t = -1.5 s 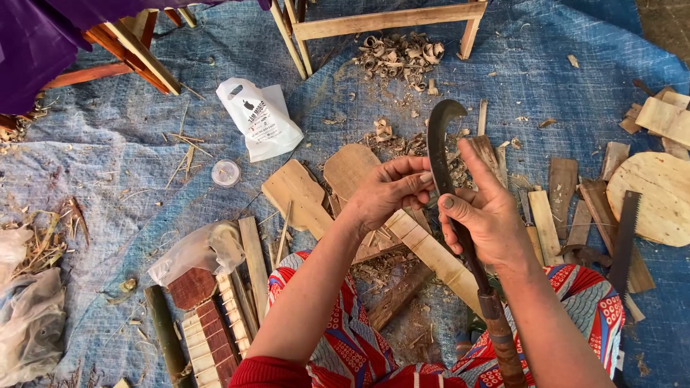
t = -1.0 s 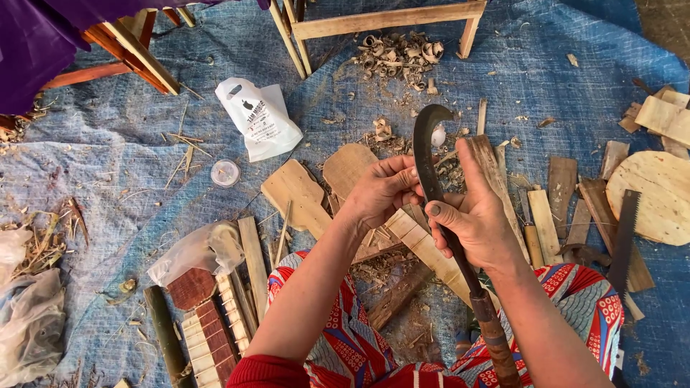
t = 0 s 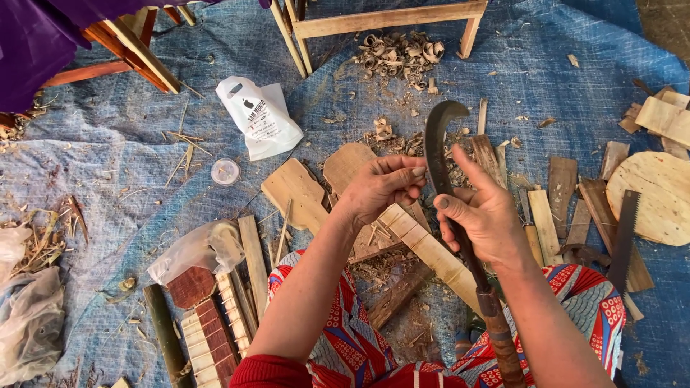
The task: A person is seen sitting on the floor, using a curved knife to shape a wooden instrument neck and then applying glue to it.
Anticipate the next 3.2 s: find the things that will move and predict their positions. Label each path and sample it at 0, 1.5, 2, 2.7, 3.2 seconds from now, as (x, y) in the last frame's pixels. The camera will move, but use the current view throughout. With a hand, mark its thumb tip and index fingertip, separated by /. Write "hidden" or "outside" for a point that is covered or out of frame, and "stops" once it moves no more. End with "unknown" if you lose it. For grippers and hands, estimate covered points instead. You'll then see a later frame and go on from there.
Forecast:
curved knife with wooden handle: (465, 242) (450, 250) (468, 244) (500, 256) (502, 259)
left hand: (418, 171)/(424, 162) (414, 167)/(422, 165) (422, 169)/(435, 165) (356, 189)/(373, 191) (354, 228)/(355, 230)
right hand: (439, 201)/(454, 149) (421, 207)/(454, 147) (448, 201)/(454, 153) (485, 200)/(486, 175) (484, 208)/(487, 185)

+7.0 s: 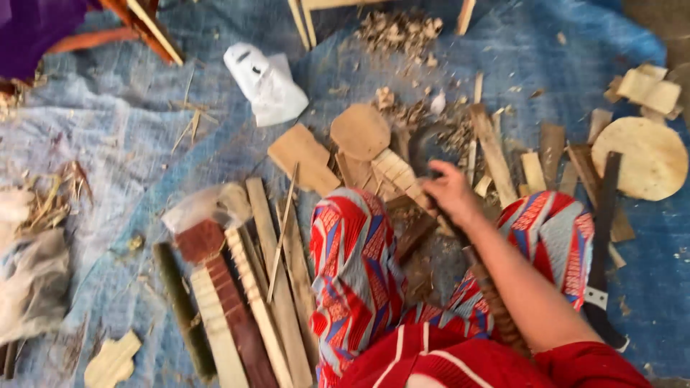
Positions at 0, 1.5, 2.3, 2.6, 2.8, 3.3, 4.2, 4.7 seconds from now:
curved knife with wooden handle: (466, 246) (471, 232) (480, 244) (481, 244) (481, 245) (478, 246) (466, 189) (465, 169)
right hand: (423, 184)/(431, 165) (443, 184)/(452, 182) (456, 185)/(464, 181) (455, 186)/(464, 181) (455, 188)/(463, 183) (452, 190)/(459, 185) (467, 141)/(457, 108) (480, 129)/(439, 108)

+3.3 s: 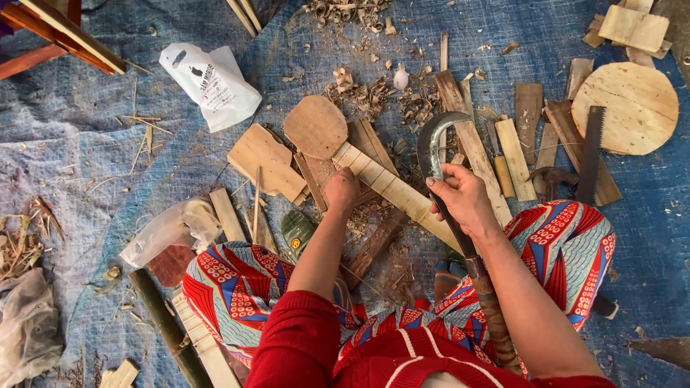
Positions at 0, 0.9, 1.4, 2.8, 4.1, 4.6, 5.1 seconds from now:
curved knife with wooden handle: (463, 237) (417, 202) (411, 181) (413, 180) (456, 165) (421, 179) (414, 179)
small thin bamboo stick: hidden (383, 115) (383, 120) (383, 115) (342, 92) (383, 110) (384, 112)
left hand: (355, 180)/(350, 182) (371, 122)/(376, 111) (378, 128)/(377, 114) (380, 119)/(377, 110) (347, 104)/(341, 93) (380, 115)/(378, 106) (377, 117)/(376, 110)
right hand: (428, 179)/(437, 171) (412, 146)/(396, 106) (420, 134)/(376, 108) (420, 137)/(384, 113) (457, 112)/(446, 73) (420, 135)/(396, 97) (418, 138)/(387, 108)

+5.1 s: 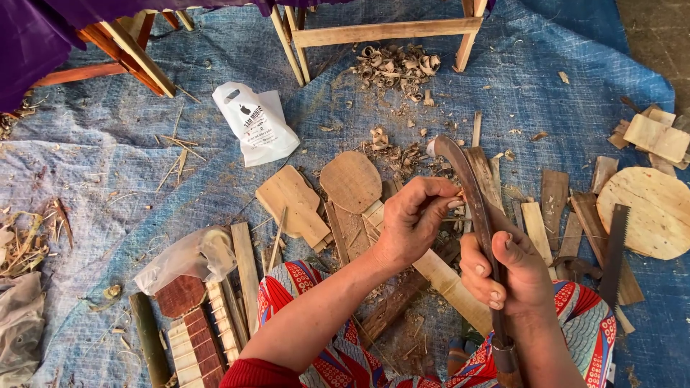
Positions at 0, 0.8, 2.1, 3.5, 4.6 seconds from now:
curved knife with wooden handle: (493, 269) (489, 269) (493, 268) (488, 270) (520, 233)
small thin bamboo stick: (459, 194) (455, 195) (465, 201) (459, 195) (470, 138)
left hand: (451, 197)/(452, 191) (449, 197)/(451, 193) (462, 206)/(458, 201) (456, 198)/(459, 194) (454, 150)/(457, 149)
right hand: (502, 229)/(469, 193) (498, 232)/(464, 199) (502, 228)/(485, 208) (492, 224)/(467, 183) (541, 141)/(508, 170)

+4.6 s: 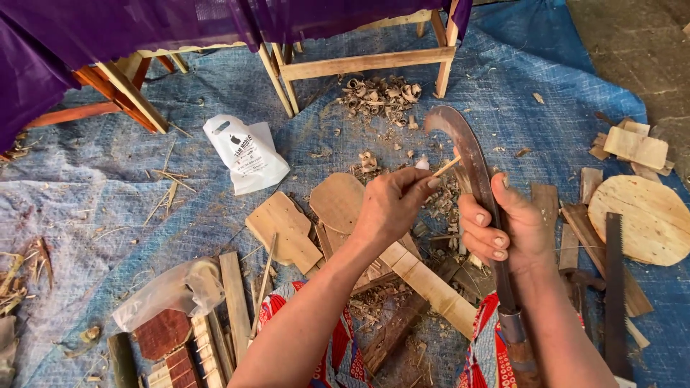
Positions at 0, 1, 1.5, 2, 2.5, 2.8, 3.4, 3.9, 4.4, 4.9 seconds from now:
curved knife with wooden handle: (500, 253) (464, 260) (480, 257) (489, 255) (491, 256) (475, 260) (485, 259) (501, 262) stops
small thin bamboo stick: (444, 168) (420, 161) (434, 159) (439, 160) (442, 159) (449, 156) (443, 157) (457, 169) (460, 162) (458, 161)
left hand: (432, 180)/(435, 179) (420, 163)/(430, 165) (422, 158)/(426, 157) (428, 159)/(432, 160) (427, 158)/(430, 157) (427, 159)/(429, 159) (431, 155)/(431, 154) (452, 172)/(453, 165) stops
right hand: (506, 167)/(481, 195) (434, 208)/(466, 154) (456, 201)/(471, 157) (464, 197)/(470, 156) (465, 193)/(471, 154) (447, 203)/(466, 155) (462, 201)/(465, 160) (491, 199)/(468, 160) (495, 202)/(473, 162) (494, 203)/(473, 163)

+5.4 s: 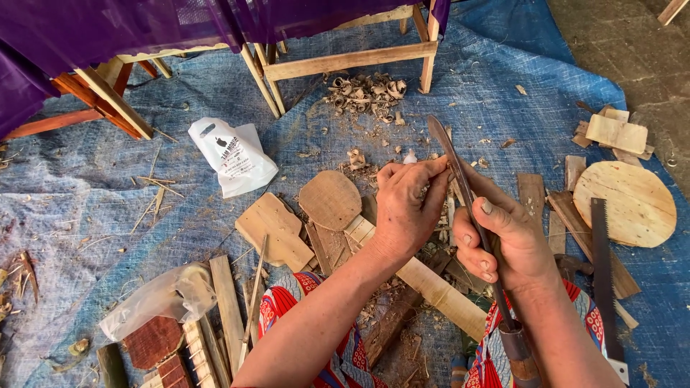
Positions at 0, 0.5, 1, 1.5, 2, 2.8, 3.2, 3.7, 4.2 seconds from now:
curved knife with wooden handle: (488, 257) (498, 257) (498, 257) (497, 259) (500, 258) (489, 265) (518, 257) (481, 264) (477, 265)
small thin bamboo stick: (447, 161) (455, 163) (455, 164) (455, 166) (457, 170) (444, 168) (434, 161) (440, 165) (434, 172)
left hand: (448, 171)/(447, 170) (454, 174)/(452, 169) (452, 179)/(451, 168) (451, 180)/(449, 173) (454, 175)/(453, 171) (442, 175)/(442, 171) (426, 167)/(427, 161) (434, 172)/(438, 169) (430, 179)/(434, 181)
right hand: (482, 201)/(462, 163) (491, 200)/(468, 162) (493, 206)/(462, 164) (491, 208)/(462, 167) (497, 201)/(474, 168) (473, 200)/(459, 167) (511, 183)/(494, 147) (465, 207)/(458, 166) (455, 214)/(456, 170)

